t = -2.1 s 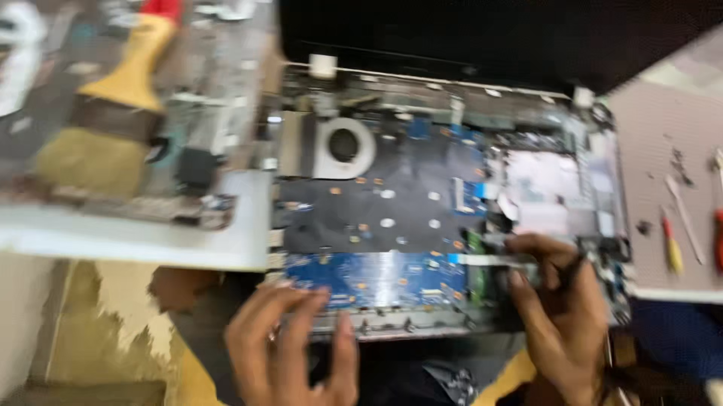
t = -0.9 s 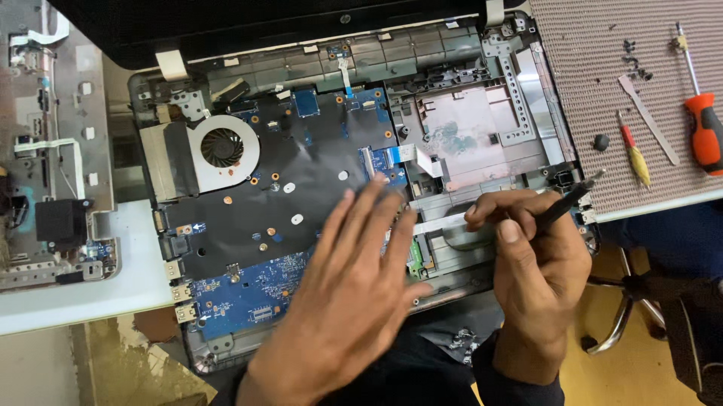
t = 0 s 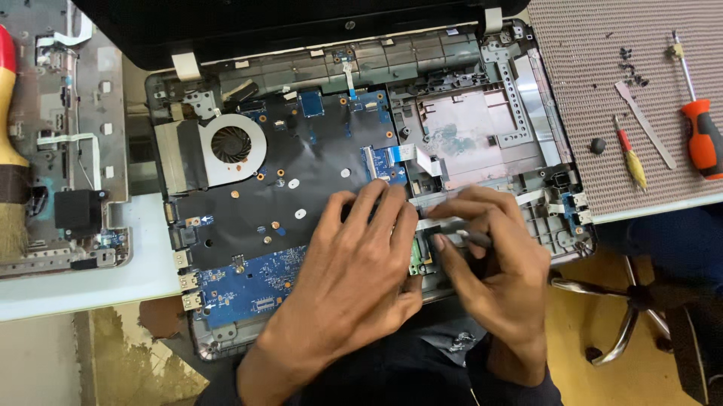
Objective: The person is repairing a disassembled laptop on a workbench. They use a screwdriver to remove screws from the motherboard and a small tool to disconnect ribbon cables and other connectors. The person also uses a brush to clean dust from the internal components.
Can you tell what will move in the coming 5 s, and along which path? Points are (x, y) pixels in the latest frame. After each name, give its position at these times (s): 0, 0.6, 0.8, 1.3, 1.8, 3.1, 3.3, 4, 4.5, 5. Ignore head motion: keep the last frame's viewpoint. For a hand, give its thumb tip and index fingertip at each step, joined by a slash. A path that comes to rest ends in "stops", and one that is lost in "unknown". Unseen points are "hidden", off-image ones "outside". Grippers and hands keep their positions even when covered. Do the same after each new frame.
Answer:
thin black pry tool: (474, 238) (415, 234) (416, 224) (498, 216) (479, 214) (475, 204) (472, 202) (466, 205) (472, 203) (498, 211)
long white ribbon cable with blue tip: (443, 222) (516, 202) (511, 203) (460, 236) (451, 227) (454, 225) (450, 224) (447, 223) (449, 223) (462, 222)
left hand: (413, 281)/(401, 228) (415, 279)/(399, 227) (416, 281)/(393, 225) (419, 283)/(404, 222) (422, 278)/(400, 239) (405, 279)/(416, 247) (416, 279)/(421, 254) (394, 272)/(398, 250) (389, 266)/(389, 248) (389, 263)/(391, 250)
right hand: (434, 238)/(467, 262) (414, 245)/(416, 231) (410, 237)/(416, 231) (445, 248)/(464, 221) (435, 252)/(455, 226) (443, 249)/(448, 214) (446, 245)/(452, 207) (441, 246)/(445, 211) (442, 250)/(449, 214) (463, 245)/(458, 218)

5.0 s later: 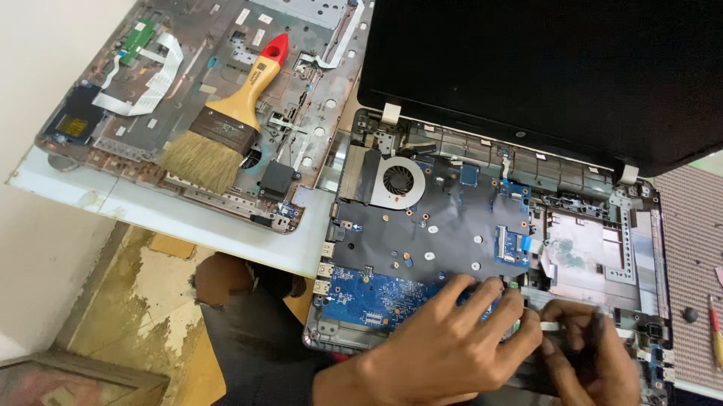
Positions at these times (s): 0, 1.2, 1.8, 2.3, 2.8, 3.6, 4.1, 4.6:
long white ribbon cable with blue tip: (554, 327) (543, 365) (537, 339) hidden hidden hidden (519, 400) (531, 369)
left hand: (528, 332)/(528, 322) (338, 189)/(348, 185) (334, 201)/(340, 194) (336, 183)/(340, 196) (337, 180)/(341, 200) (381, 199)/(406, 142) (389, 202)/(405, 144) (371, 211)/(364, 155)
right hand: (546, 348)/(551, 321) (564, 357)/(555, 351) (556, 340)/(559, 358) unknown

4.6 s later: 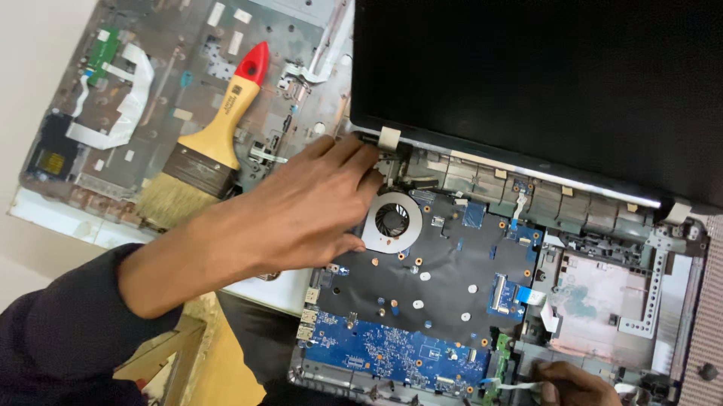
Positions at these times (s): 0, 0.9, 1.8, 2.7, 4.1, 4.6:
long white ribbon cable with blue tip: (529, 386) hidden hidden (534, 391) (527, 405) (523, 400)
left hand: (362, 258)/(356, 197) (340, 178)/(363, 172) (356, 210)/(363, 197) (341, 211)/(358, 192) (321, 231)/(340, 244) (332, 246)/(334, 256)
right hand: (543, 382)/(537, 384) (522, 330)/(520, 333) unknown

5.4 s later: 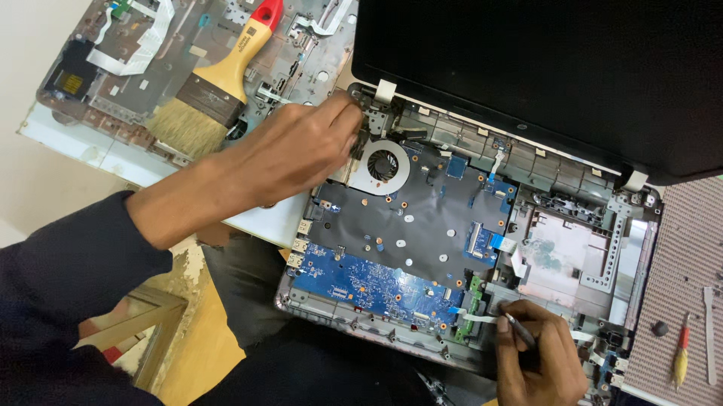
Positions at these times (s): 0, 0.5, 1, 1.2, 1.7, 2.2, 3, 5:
thin black pry tool: (521, 332) (521, 326) (520, 325) (519, 325) (519, 327) (522, 326) (542, 348) (381, 336)
long white ribbon cable with blue tip: (493, 320) (493, 316) (493, 316) (492, 317) (493, 318) (493, 316) (514, 321) (526, 321)
strip of black tape: (360, 144) (362, 147) (362, 140) (362, 137) (364, 137) (368, 125) (301, 141) (301, 147)
left hand: (350, 139)/(339, 143) (356, 147)/(347, 144) (332, 176)/(360, 155) (319, 174)/(356, 156) (328, 138)/(342, 146) (358, 126)/(360, 120) (278, 154)/(301, 122) (386, 334)/(388, 337)
right hand: (506, 323)/(513, 359) (509, 317)/(511, 346) (510, 318)/(510, 346) (509, 319)/(511, 346) (509, 321)/(510, 344) (511, 320)/(511, 334) (536, 355)/(523, 336) outside

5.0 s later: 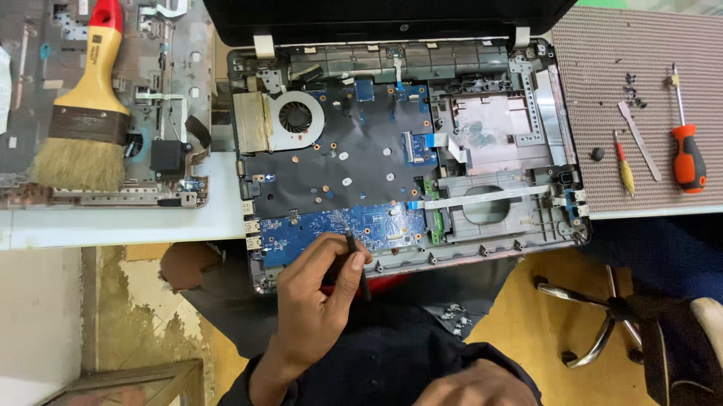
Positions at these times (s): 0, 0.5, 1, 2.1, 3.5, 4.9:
thin black pry tool: (358, 266) (358, 266) (359, 263) (353, 260) (358, 263) (426, 197)
left hand: (360, 261)/(367, 266) (361, 264)/(366, 265) (360, 256)/(363, 263) (357, 263)/(358, 267) (363, 263)/(360, 264) (299, 157)/(304, 139)

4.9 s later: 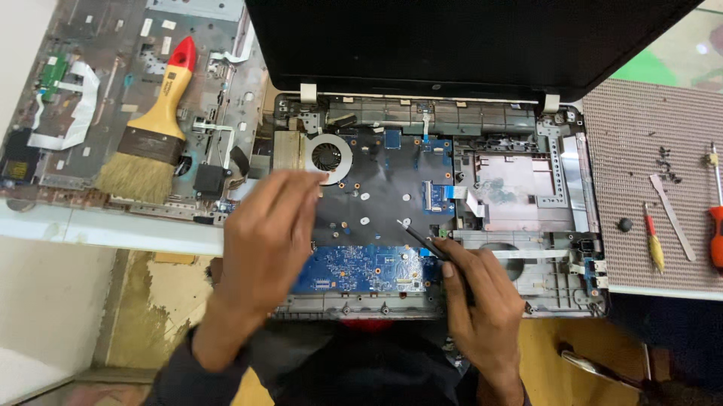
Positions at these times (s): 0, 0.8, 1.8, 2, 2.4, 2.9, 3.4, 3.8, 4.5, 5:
thin black pry tool: (435, 250) (420, 242) (410, 240) (410, 241) (410, 242) (412, 240) stops
left hand: (320, 200)/(327, 184) (317, 127)/(335, 121) (276, 154)/(275, 124) (305, 178)/(301, 127) (325, 192)/(331, 133) (326, 187)/(331, 126) (328, 190)/(333, 128) (333, 194)/(329, 135) (339, 195)/(326, 138) (343, 191)/(328, 137)
right hand: (449, 269)/(443, 248) (439, 267)/(433, 240) (433, 262)/(426, 241) (434, 263)/(425, 241) (434, 264)/(427, 243) stops

